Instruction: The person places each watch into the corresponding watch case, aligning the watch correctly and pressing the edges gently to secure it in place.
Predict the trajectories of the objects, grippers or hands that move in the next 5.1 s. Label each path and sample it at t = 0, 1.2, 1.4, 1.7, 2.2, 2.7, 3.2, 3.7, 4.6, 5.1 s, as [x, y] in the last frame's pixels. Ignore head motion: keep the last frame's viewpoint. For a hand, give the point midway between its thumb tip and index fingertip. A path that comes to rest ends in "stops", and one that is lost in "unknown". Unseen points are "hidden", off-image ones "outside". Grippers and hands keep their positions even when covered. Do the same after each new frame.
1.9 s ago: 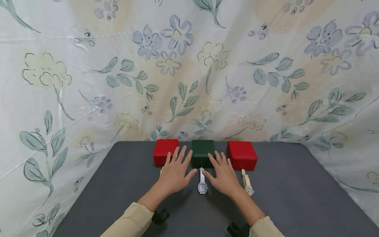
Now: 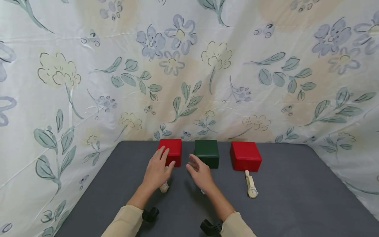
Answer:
left hand: [172, 157] [164, 153] [163, 154] [162, 153] [162, 153] [163, 148] [163, 143] [164, 148] [170, 153] [171, 154]
right hand: [189, 160] [179, 157] [179, 156] [178, 155] [177, 157] [178, 157] [178, 157] [178, 156] [176, 159] [177, 159]

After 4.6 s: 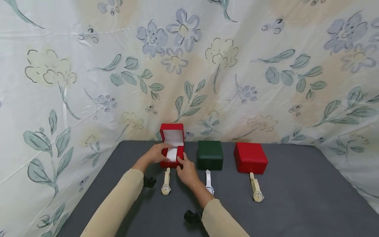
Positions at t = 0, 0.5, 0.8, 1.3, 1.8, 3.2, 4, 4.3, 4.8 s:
cream wristwatch: [166, 186] [166, 186] [166, 186] [166, 186] [166, 186] [167, 187] [171, 177] [173, 177] [174, 178]
white watch cushion: [172, 154] [172, 155] [172, 154] [170, 150] [166, 153] [156, 162] [163, 172] [166, 172] [170, 175]
left hand: [172, 154] [172, 155] [173, 153] [171, 150] [167, 152] [158, 161] [165, 170] [167, 170] [171, 173]
right hand: [178, 161] [179, 161] [179, 161] [178, 161] [180, 161] [167, 176] [173, 167] [175, 166] [174, 169]

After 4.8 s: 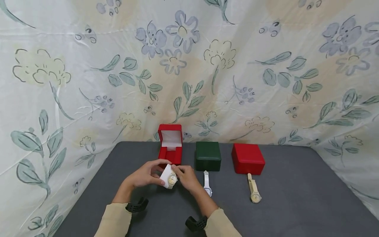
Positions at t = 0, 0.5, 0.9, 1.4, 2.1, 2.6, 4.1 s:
cream wristwatch: [172, 179] [175, 173] [169, 159] [168, 155] [169, 156] [175, 162] [175, 162]
white watch cushion: [168, 176] [169, 172] [165, 161] [163, 158] [165, 158] [171, 164] [174, 164]
left hand: [169, 174] [169, 169] [163, 159] [161, 156] [164, 156] [168, 162] [172, 163]
right hand: [172, 170] [175, 164] [174, 164] [173, 167] [175, 163] stops

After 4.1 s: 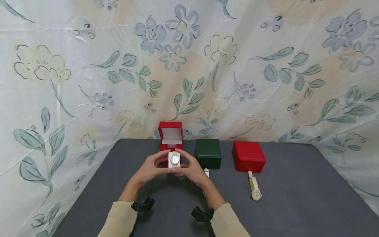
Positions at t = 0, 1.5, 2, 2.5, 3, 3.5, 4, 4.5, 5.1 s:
cream wristwatch: [175, 160] [171, 150] stops
white watch cushion: [174, 161] [170, 153] stops
left hand: [172, 160] [168, 151] [169, 153] [167, 151] [160, 129] [162, 130] [164, 133] [164, 137] [163, 139]
right hand: [174, 160] [174, 153] [174, 155] [176, 154] [180, 155] [180, 151] [181, 140] [181, 136] [181, 139]

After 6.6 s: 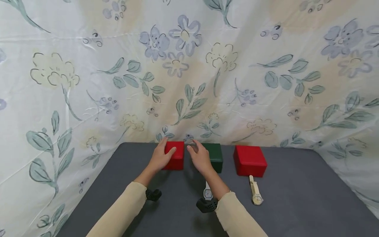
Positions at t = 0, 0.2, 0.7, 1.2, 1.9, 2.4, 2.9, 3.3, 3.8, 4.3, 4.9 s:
left hand: [172, 144] [183, 143] [204, 149] [205, 154] [205, 152] [205, 144] [204, 136] [204, 139] [208, 155] [212, 159] [212, 159]
right hand: [192, 143] [201, 140] [216, 146] [219, 153] [217, 160] stops

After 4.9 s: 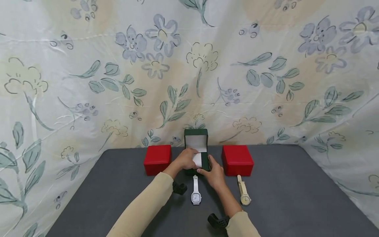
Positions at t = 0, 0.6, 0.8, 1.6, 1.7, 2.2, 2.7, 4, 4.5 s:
white wristwatch: [196, 195] [196, 195] [196, 195] [196, 195] [196, 195] [196, 195] [196, 195] [193, 189] [198, 181]
white watch cushion: [197, 160] [194, 156] [192, 159] [181, 164] [180, 164] [181, 164] [182, 165] [183, 170] [187, 181]
left hand: [199, 161] [196, 157] [195, 159] [183, 163] [183, 163] [183, 163] [184, 164] [186, 169] [191, 180]
right hand: [205, 162] [205, 163] [205, 163] [205, 161] [205, 160] [206, 162] [200, 174] [196, 179] [199, 173]

